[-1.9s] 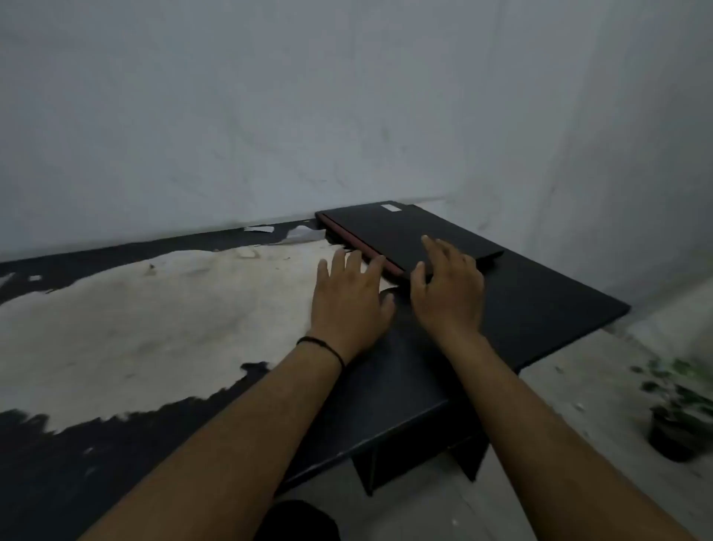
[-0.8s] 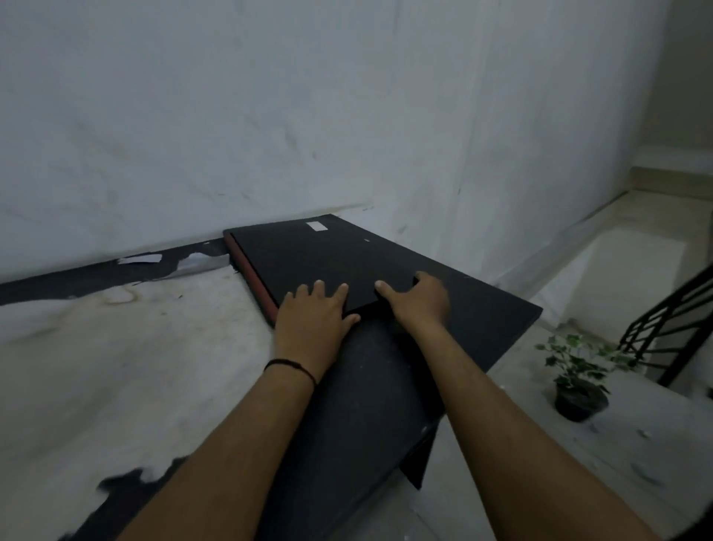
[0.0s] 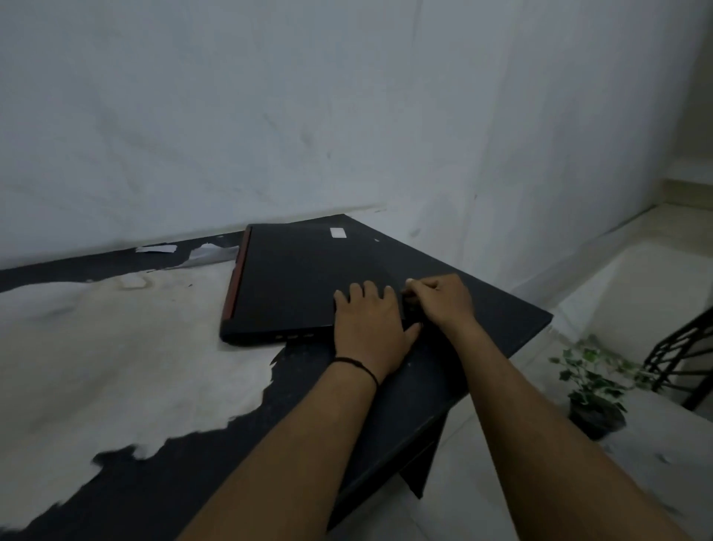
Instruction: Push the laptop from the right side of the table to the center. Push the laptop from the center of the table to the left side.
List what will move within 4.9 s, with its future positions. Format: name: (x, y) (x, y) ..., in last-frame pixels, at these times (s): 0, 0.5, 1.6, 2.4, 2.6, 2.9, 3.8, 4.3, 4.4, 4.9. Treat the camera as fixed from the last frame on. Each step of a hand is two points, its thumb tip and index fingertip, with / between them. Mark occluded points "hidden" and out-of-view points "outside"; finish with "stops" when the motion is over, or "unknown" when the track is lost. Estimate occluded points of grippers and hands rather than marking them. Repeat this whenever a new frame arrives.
black laptop with red trim and white sticker: (310, 276) (299, 282) (239, 294) (235, 311) (244, 327) (247, 342) (247, 340) (243, 338) (245, 337) (252, 336)
left hand: (416, 321)/(385, 284) (395, 324)/(371, 284) (355, 288)/(340, 280) (350, 302)/(344, 274) (351, 333)/(332, 293) (335, 379)/(304, 330) (299, 375)/(294, 315) (293, 377)/(286, 317) (293, 376)/(285, 317) (289, 383)/(279, 327)
right hand: (407, 282)/(402, 301) (385, 283)/(384, 294) (345, 257)/(364, 267) (355, 265)/(384, 259) (367, 289)/(398, 277) (374, 334)/(405, 323) (423, 314)/(430, 319) (385, 363)/(408, 308) (380, 360)/(395, 307) (343, 357)/(331, 313)

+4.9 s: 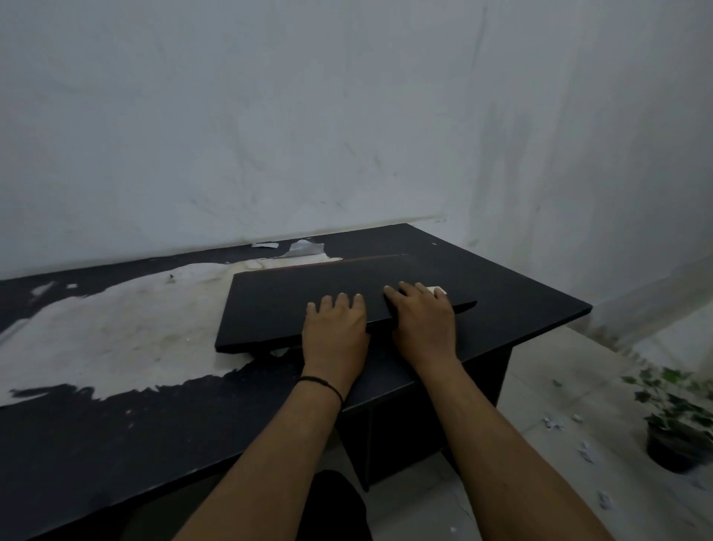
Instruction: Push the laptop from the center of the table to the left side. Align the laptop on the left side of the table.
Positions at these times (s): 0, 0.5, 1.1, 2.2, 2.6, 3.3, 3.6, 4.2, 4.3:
black laptop with red trim and white sticker: (338, 297) (336, 296) (255, 300) (111, 345) (103, 350) (100, 355) (114, 352) (94, 372) (91, 381)
left hand: (362, 329)/(356, 291) (322, 329)/(325, 288) (219, 339)/(231, 288) (90, 409)/(85, 347) (111, 418)/(93, 357) (96, 413)/(84, 373) outside outside outside
right hand: (400, 317)/(392, 286) (400, 328)/(388, 290) (327, 333)/(304, 302) (144, 407)/(174, 348) (134, 411)/(162, 348) (121, 404)/(165, 354) (228, 343)/(270, 327) (238, 344)/(252, 354) (243, 349)/(259, 364)

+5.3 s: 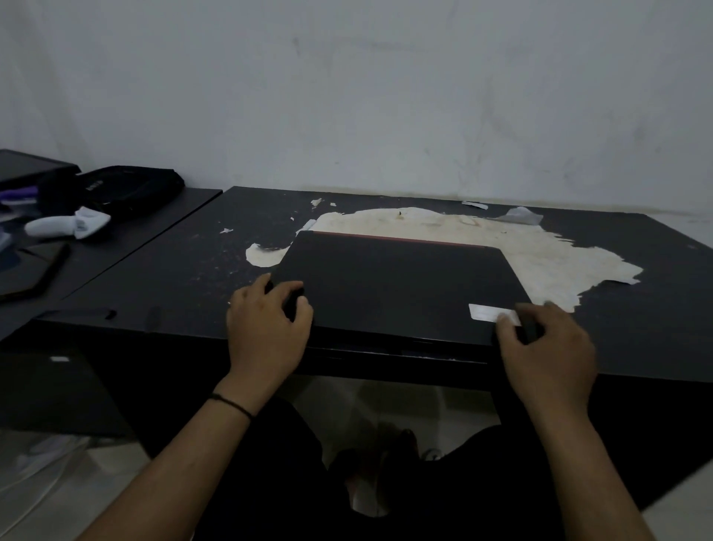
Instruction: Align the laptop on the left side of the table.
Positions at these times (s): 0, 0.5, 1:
left hand: (309, 300)/(304, 288) (368, 337)/(326, 294) (381, 338)/(334, 299)
right hand: (495, 319)/(506, 313) (442, 348)/(466, 322) (443, 346)/(472, 318)

